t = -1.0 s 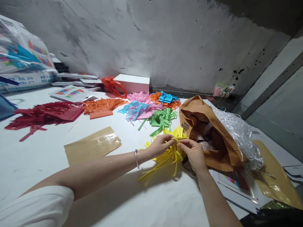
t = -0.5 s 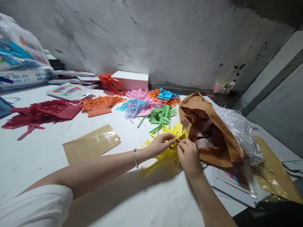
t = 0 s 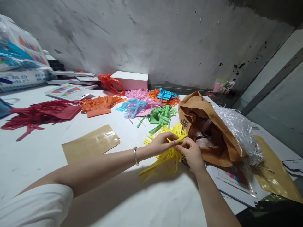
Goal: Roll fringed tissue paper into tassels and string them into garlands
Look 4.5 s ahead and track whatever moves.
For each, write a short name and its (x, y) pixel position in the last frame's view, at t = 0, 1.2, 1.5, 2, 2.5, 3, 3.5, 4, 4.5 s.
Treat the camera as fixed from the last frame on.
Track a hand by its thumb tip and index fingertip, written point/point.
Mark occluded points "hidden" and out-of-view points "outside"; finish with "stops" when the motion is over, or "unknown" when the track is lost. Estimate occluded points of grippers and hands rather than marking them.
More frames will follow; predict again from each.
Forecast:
folded stack of yellow fringed tissue: (169, 144) (161, 132) (172, 93) (178, 115) stops
yellow fringed tissue tassel sheet: hidden (208, 140) (200, 149) (176, 160) (148, 202) outside (151, 205) (108, 208) (111, 206)
left hand: (179, 141)/(178, 141) (157, 121)/(157, 121) (167, 84)/(166, 83) (184, 153)/(189, 127) (135, 222)/(150, 169) outside outside outside/(96, 226) outside/(112, 218)
right hand: (177, 143)/(182, 149) (230, 140)/(229, 133) (222, 151)/(220, 142) (191, 146)/(184, 141) (178, 194)/(162, 177) (160, 215)/(138, 204) (182, 202)/(164, 188) (131, 226)/(117, 216) (178, 224)/(168, 200)

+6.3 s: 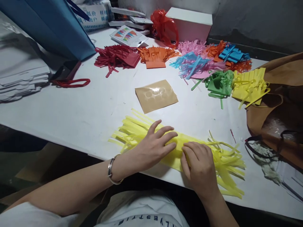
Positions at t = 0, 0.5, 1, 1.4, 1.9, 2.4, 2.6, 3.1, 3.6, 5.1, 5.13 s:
yellow fringed tissue tassel sheet: (179, 146) (174, 147) (174, 145) (174, 149) (177, 149) (175, 149) (174, 150) (180, 150) (179, 148) (199, 156) (199, 156)
left hand: (170, 144)/(174, 145) (164, 142)/(161, 147) (164, 138)/(161, 143) (168, 147)/(167, 151) (164, 142)/(162, 146) (169, 146)/(169, 150) (169, 146)/(168, 150) (168, 145)/(166, 149) (174, 146)/(170, 149) (136, 173)/(143, 172) (136, 173)/(142, 172)
right hand: (184, 152)/(180, 147) (186, 155)/(183, 157) (182, 154)/(178, 151) (181, 154)/(176, 154) (190, 152)/(190, 155) (180, 151)/(177, 152) (183, 155)/(177, 156) (192, 153)/(190, 158) (183, 152)/(180, 153) (209, 165)/(211, 166) (209, 165)/(210, 167)

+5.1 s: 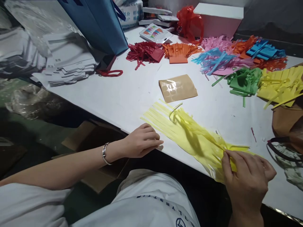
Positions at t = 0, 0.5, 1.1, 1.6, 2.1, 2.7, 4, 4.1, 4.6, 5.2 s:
yellow fringed tissue tassel sheet: (215, 144) (203, 156) (204, 159) (222, 152) (216, 141) (228, 156) (217, 160) (216, 160) (214, 150) (115, 68)
yellow fringed tissue tassel sheet: (182, 134) (182, 134) (182, 134) (182, 134) (182, 134) (182, 134) (182, 134) (182, 134) (182, 134) (184, 125)
left hand: (159, 147)/(164, 147) (222, 156)/(220, 160) (228, 149)/(227, 153) (296, 128)/(287, 131) unknown
right hand: (225, 153)/(227, 153) (222, 153)/(220, 149) (221, 152)/(223, 146) (264, 155)/(249, 158) (252, 154)/(238, 154) (272, 168)/(265, 166) (231, 162)/(225, 166) (230, 161)/(223, 164) (215, 158)/(211, 160) (194, 147)/(193, 142)

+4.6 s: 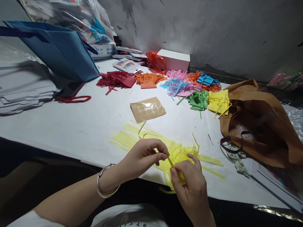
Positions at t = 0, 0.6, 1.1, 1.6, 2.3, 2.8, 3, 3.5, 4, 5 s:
yellow fringed tissue tassel sheet: (181, 161) (80, 98) (99, 107) stops
yellow fringed tissue tassel sheet: (159, 145) (155, 144) (162, 147) (166, 149) (167, 157) (167, 155) (169, 160) (167, 158) (166, 156) (167, 160)
left hand: (168, 155)/(169, 158) (104, 111)/(104, 103) (155, 162)/(158, 163) (154, 158)/(159, 159) (156, 153)/(154, 160) (161, 149)/(157, 149) (162, 164)/(165, 154) (155, 154)/(154, 158) (158, 147)/(153, 152) (157, 150)/(157, 153)
right hand: (175, 168)/(172, 171) (164, 163)/(163, 158) (164, 161)/(162, 149) (174, 166)/(167, 155) (175, 157)/(175, 156) (172, 162)/(167, 157) (171, 162)/(168, 160) (175, 161)/(174, 162) (174, 154)/(172, 152) (172, 156)/(171, 157)

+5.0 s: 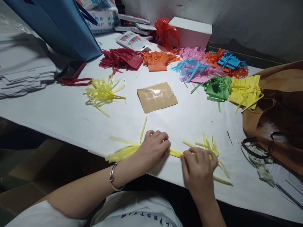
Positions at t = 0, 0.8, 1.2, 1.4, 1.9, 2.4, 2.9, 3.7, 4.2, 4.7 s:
yellow fringed tissue tassel sheet: (176, 153) (177, 160) (179, 160) (179, 159) (191, 188) (214, 189) (216, 189) (224, 211) (252, 193) (236, 173)
left hand: (167, 145)/(167, 148) (167, 154)/(170, 158) (170, 155)/(169, 160) (173, 158)/(169, 162) (202, 182)/(194, 182) (212, 172)/(217, 171) (229, 184)/(223, 188) (227, 190)/(229, 190) (266, 168)/(263, 175) unknown
right hand: (185, 154)/(183, 154) (189, 167)/(185, 166) (188, 163)/(184, 163) (182, 163)/(179, 162) (206, 180)/(202, 182) (224, 184)/(221, 179) (229, 187)/(227, 183) (225, 190)/(232, 189) (258, 184)/(245, 189) (249, 168)/(238, 168)

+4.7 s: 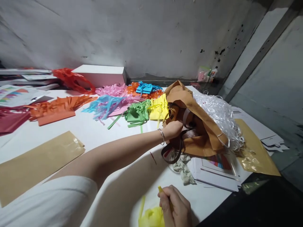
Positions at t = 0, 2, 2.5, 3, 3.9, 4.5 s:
yellow fringed tissue tassel sheet: (153, 216) (148, 216) (148, 215) (149, 217) outside outside
right hand: (165, 195)/(159, 201) (160, 198)/(155, 202) (159, 199)/(155, 202) (159, 199)/(155, 204) outside outside

